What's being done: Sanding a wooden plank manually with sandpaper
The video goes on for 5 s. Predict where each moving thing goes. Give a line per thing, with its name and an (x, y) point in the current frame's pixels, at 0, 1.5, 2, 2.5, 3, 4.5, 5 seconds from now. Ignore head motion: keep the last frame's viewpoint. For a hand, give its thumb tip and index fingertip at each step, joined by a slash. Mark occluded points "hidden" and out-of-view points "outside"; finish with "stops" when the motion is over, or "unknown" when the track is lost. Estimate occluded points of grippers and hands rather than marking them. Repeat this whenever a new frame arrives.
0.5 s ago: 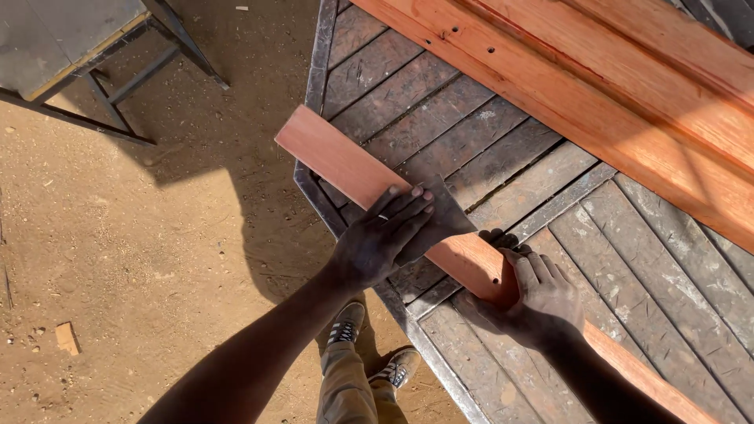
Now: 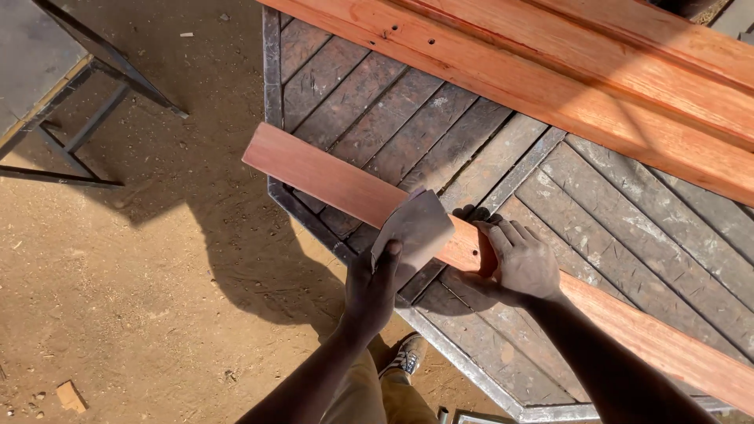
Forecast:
long orange wooden plank: (577, 306) (422, 230) (445, 248) (547, 283) (597, 301) (649, 329) (645, 324)
dark brown sandpaper sheet: (413, 231) outside outside (748, 389) (734, 352) outside outside
left hand: (396, 244)/(392, 274) (255, 202)/(256, 144) (336, 236)/(361, 192) (594, 293)/(585, 250) (620, 283)/(590, 248) (598, 320)/(629, 274) (596, 323)/(630, 275)
right hand: (454, 277)/(481, 226) outside outside (691, 405)/(742, 378) (707, 403)/(745, 351) outside outside

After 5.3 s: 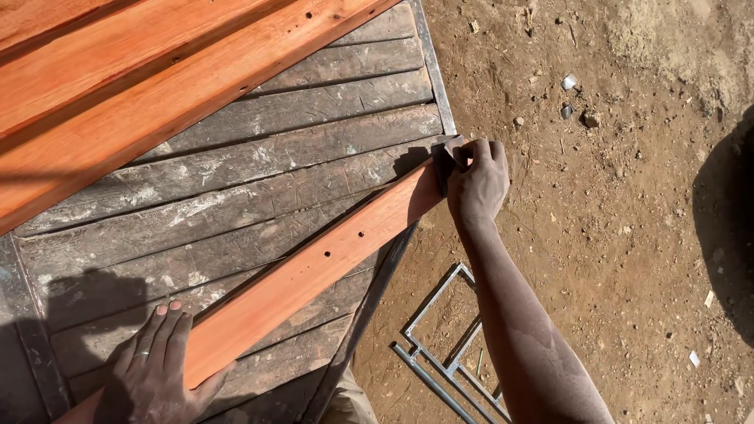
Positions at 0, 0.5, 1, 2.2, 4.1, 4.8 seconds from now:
long orange wooden plank: (273, 298) (276, 294) (280, 295) (293, 277) (291, 270) (312, 276)
dark brown sandpaper sheet: (449, 165) (437, 181) (499, 172) (416, 164) (423, 196) (411, 215)
left hand: (230, 356)/(188, 313) (233, 354)/(187, 311) (235, 357)/(193, 314) (236, 358)/(190, 314) (144, 318)/(139, 315) (267, 351)/(219, 290)
right hand: (463, 163)/(467, 154) (429, 202)/(440, 181) (492, 186)/(501, 172) (412, 185)/(412, 161) (452, 202)/(463, 181) (421, 227)/(420, 204)

